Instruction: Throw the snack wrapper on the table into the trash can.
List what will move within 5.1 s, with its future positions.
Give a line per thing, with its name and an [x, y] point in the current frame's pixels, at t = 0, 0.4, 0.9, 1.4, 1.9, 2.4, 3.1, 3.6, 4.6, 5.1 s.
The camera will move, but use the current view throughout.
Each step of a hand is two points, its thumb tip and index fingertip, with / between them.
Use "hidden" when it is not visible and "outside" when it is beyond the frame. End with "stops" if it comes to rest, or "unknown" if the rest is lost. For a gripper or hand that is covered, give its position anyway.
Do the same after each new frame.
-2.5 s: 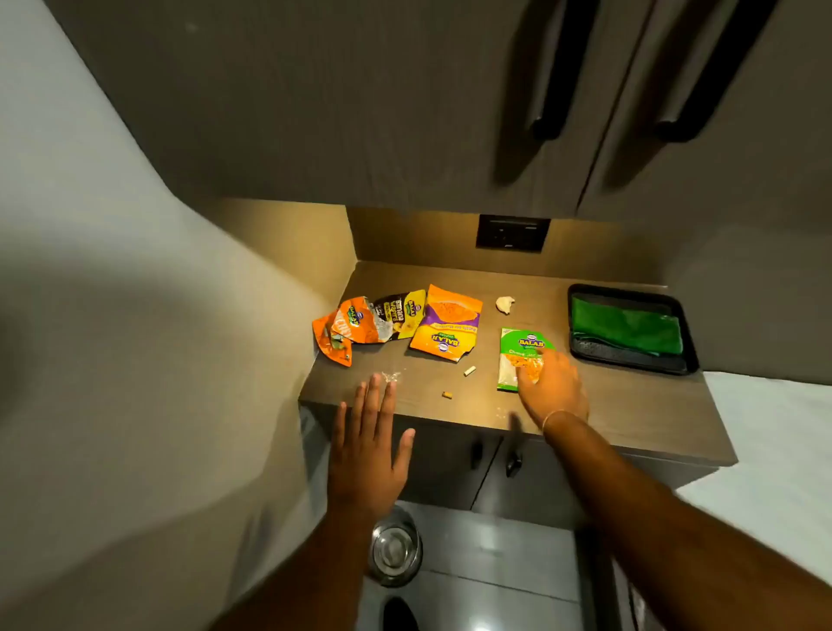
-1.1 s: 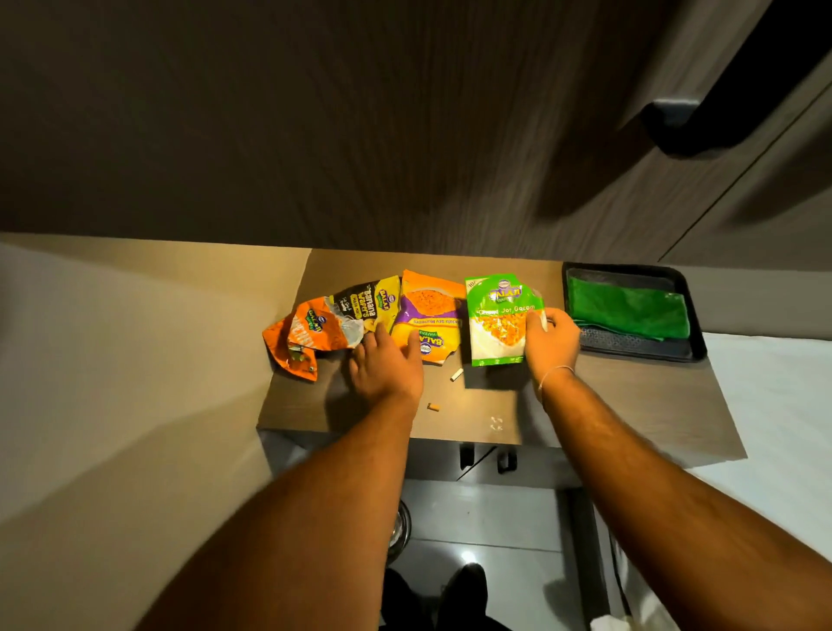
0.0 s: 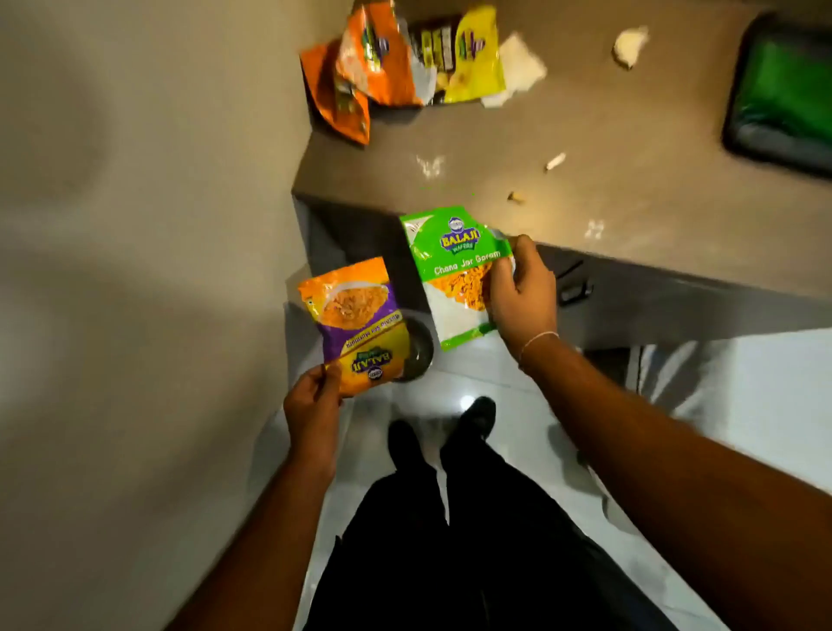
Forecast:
green snack packet: [458, 276] [439, 361] [420, 345] [404, 334] stops
orange and purple snack packet: [356, 325] [378, 363] [391, 340] [391, 340] hidden hidden hidden hidden hidden hidden
crumpled orange snack wrapper: [364, 70] [364, 70] [364, 70] [364, 70] [364, 70] [364, 70] [364, 70] [382, 84] [366, 323] [384, 372]
yellow and black snack packet: [458, 56] [458, 56] [458, 56] [458, 56] [458, 56] [458, 56] [458, 56] [439, 44] [448, 78] [446, 350]
left hand: [337, 366]/[342, 370] [380, 380]/[382, 383] [382, 370]/[382, 376] [373, 403]/[368, 407] [418, 362]/[394, 325] [447, 233]/[413, 168] [386, 62]/outside [357, 40]/[355, 26] [347, 322]/[338, 327] [370, 369]/[364, 374]
right hand: [503, 259]/[498, 267] [478, 362]/[477, 363] [445, 339]/[447, 344] [419, 344]/[424, 346] [429, 347]/[441, 314] [517, 157]/[542, 64] [528, 97]/[549, 24] [459, 32]/outside [471, 74]/[470, 83] [467, 342]/[462, 337]

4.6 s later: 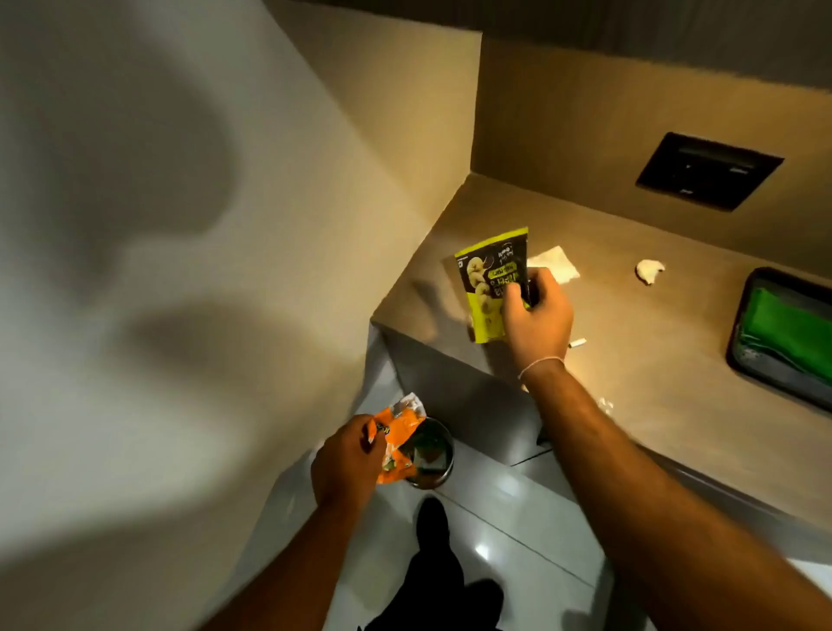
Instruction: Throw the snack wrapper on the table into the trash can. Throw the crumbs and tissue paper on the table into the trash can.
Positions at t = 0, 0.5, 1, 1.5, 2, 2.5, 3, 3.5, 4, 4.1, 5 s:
crumpled orange snack wrapper: [397, 437] [400, 488] [422, 461] [425, 468] hidden hidden hidden hidden hidden hidden hidden
yellow and black snack packet: [495, 285] [460, 481] [449, 476] [408, 460] stops
small crumpled tissue ball: [649, 271] [649, 271] [649, 271] [649, 271] [649, 271] [649, 271] [649, 271] [649, 271] [649, 271] [649, 271] [602, 302]
orange cigarette butt: [541, 365] [541, 365] [541, 365] [541, 365] [541, 365] [541, 365] [541, 365] [543, 362] [538, 342] [526, 339] hidden
white cigarette butt: [577, 342] [577, 342] [577, 342] [577, 342] [577, 342] [577, 342] [577, 342] [599, 329] [622, 316] [639, 295] hidden
left hand: [382, 432]/[373, 435] [388, 481]/[381, 484] [401, 463]/[400, 464] [386, 491]/[379, 483] [436, 523]/[422, 470] [485, 439]/[473, 369] [548, 375]/[552, 320] [545, 360]/[543, 349] [539, 340]/[532, 336] [529, 336]/[521, 331] [546, 270]/[534, 268]
right hand: [512, 284]/[511, 288] [482, 479]/[477, 473] [466, 476]/[465, 474] [435, 458]/[440, 462] [457, 506]/[477, 468] [555, 436]/[595, 384] [593, 353]/[612, 313] [577, 355]/[571, 344] [628, 312]/[629, 313] [647, 296]/[648, 297] [605, 303]/[610, 303]

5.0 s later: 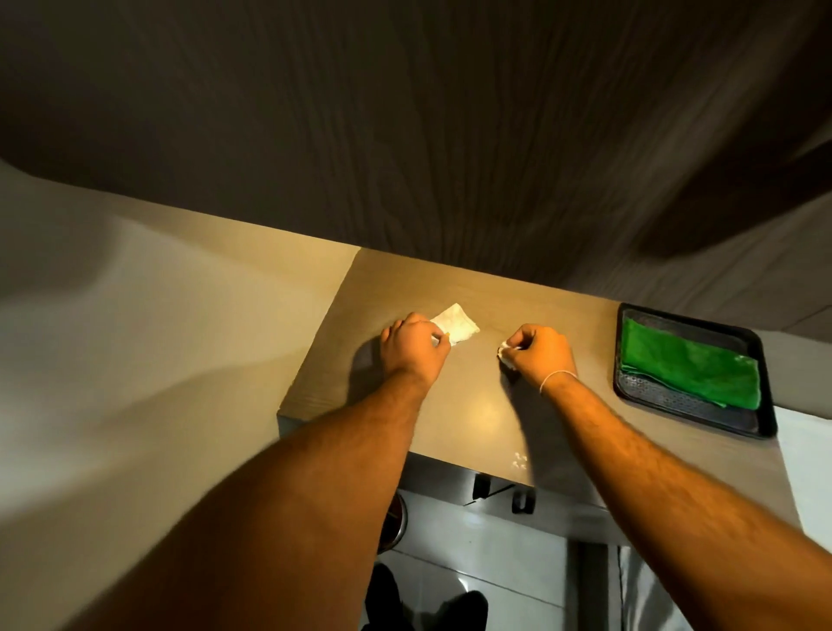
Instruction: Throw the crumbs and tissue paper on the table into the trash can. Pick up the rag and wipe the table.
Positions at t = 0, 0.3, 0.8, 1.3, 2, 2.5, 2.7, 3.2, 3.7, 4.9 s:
flat white tissue: [452, 325] [459, 323] [450, 343] [395, 376] [347, 563] [361, 534] [369, 528] stops
small crumpled tissue ball: [504, 351] [511, 371] [516, 358] [485, 374] [406, 558] [399, 525] [383, 514] hidden hidden hidden
left hand: [446, 334]/[435, 332] [453, 326]/[440, 326] [449, 341]/[435, 324] [397, 382]/[381, 374] [344, 564]/[334, 560] [357, 532]/[345, 537] [360, 527]/[346, 528] [373, 568]/[355, 537] [408, 557]/[388, 504] [497, 411]/[488, 347]
right hand: [505, 355]/[509, 355] [509, 370]/[510, 367] [511, 359]/[509, 349] [477, 379]/[478, 372] [398, 553]/[397, 555] [390, 530]/[395, 525] [375, 523]/[382, 518] [405, 548]/[412, 518] [416, 544]/[412, 495] [556, 390]/[584, 339]

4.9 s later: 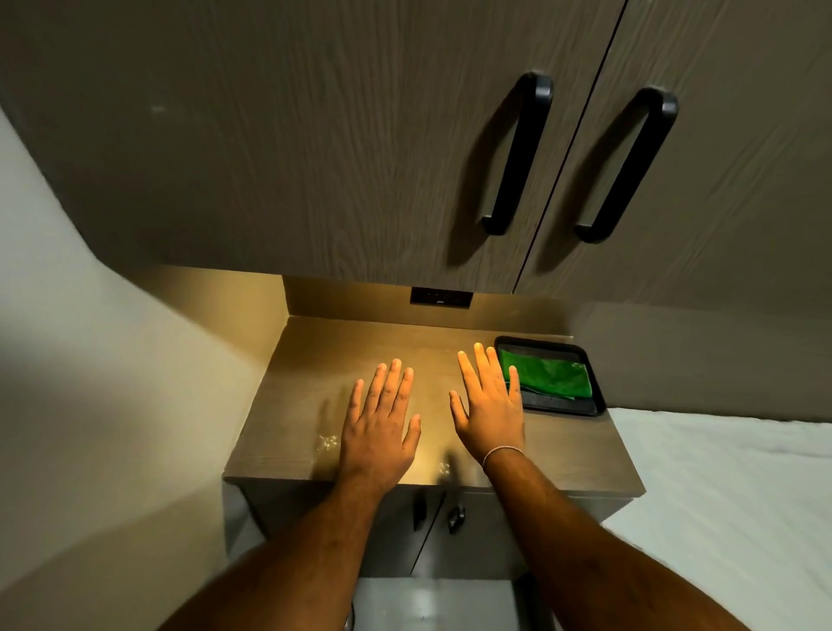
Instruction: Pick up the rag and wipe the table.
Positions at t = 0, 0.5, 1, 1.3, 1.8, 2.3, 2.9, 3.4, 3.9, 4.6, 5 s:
green cleaning rag: [547, 376] [547, 376] [547, 376] [544, 374] [543, 373] [509, 354] [368, 496] [351, 600] [364, 617] outside [326, 585]
round metal trash can: [326, 615] [326, 615] [326, 615] [326, 615] [326, 615] [326, 615] [326, 615] [326, 615] [320, 607] outside outside
left hand: [417, 417]/[403, 370] [436, 406]/[423, 363] [437, 414]/[424, 373] [427, 409]/[407, 372] [431, 415]/[410, 377] [432, 402]/[410, 365] [333, 531]/[293, 488] [318, 630]/[276, 617] outside outside outside
right hand: [455, 392]/[465, 353] [504, 375]/[514, 347] [516, 379]/[530, 360] [523, 388]/[525, 364] [537, 380]/[527, 362] [520, 351]/[513, 334] [356, 468]/[349, 474] [334, 589]/[338, 585] [350, 606]/[352, 606] [331, 625]/[329, 611] [319, 573]/[315, 562]

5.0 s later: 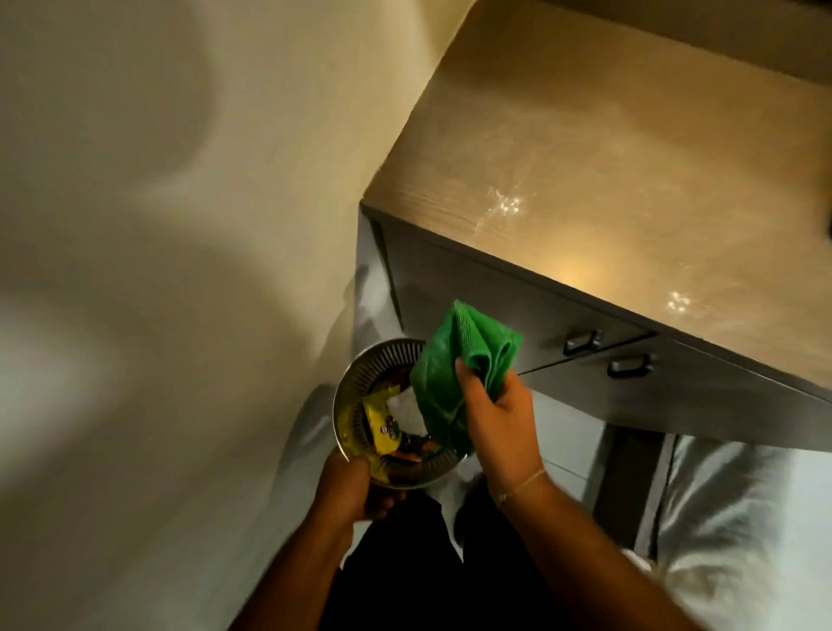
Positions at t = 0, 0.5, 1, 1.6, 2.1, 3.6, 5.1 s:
green cleaning rag: [462, 373] [759, 264] [753, 268] [617, 276] [639, 183] [605, 201] [625, 65]
round metal trash can: [400, 414] [417, 351] [469, 363] [481, 364] [459, 356] [428, 351] [412, 350]
left hand: [380, 456]/[396, 481] [384, 427]/[412, 439] [445, 412]/[472, 429] [473, 405]/[492, 425] [444, 403]/[471, 420] [410, 386]/[435, 405] [388, 385]/[411, 399]
right hand: [462, 361]/[459, 348] [790, 214]/[789, 233] [687, 274]/[699, 224] [619, 274]/[585, 282] [596, 176]/[586, 168] [581, 243]/[596, 178] [633, 100]/[637, 38]

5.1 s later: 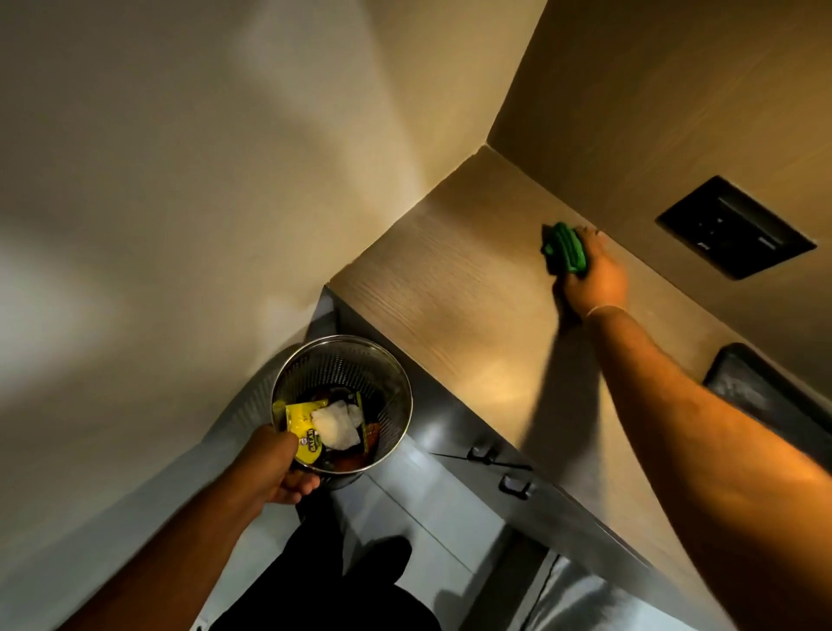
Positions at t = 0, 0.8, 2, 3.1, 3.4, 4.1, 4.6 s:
green cleaning rag: [564, 248] [580, 338] [467, 471] [373, 485] [362, 466] [368, 469] [369, 495]
round metal trash can: [342, 407] [397, 456] [426, 512] [337, 478] [338, 456] [335, 443] [335, 443]
left hand: [297, 448]/[314, 466] [337, 481]/[351, 493] [362, 520]/[372, 534] [329, 496]/[332, 505] [334, 475]/[333, 478] [317, 463]/[307, 474] [329, 485]/[345, 487]
right hand: [565, 275]/[579, 232] [579, 353]/[579, 317] [521, 444]/[471, 436] [389, 461]/[370, 463] [380, 452]/[372, 449] [391, 462]/[379, 456] [416, 485]/[401, 473]

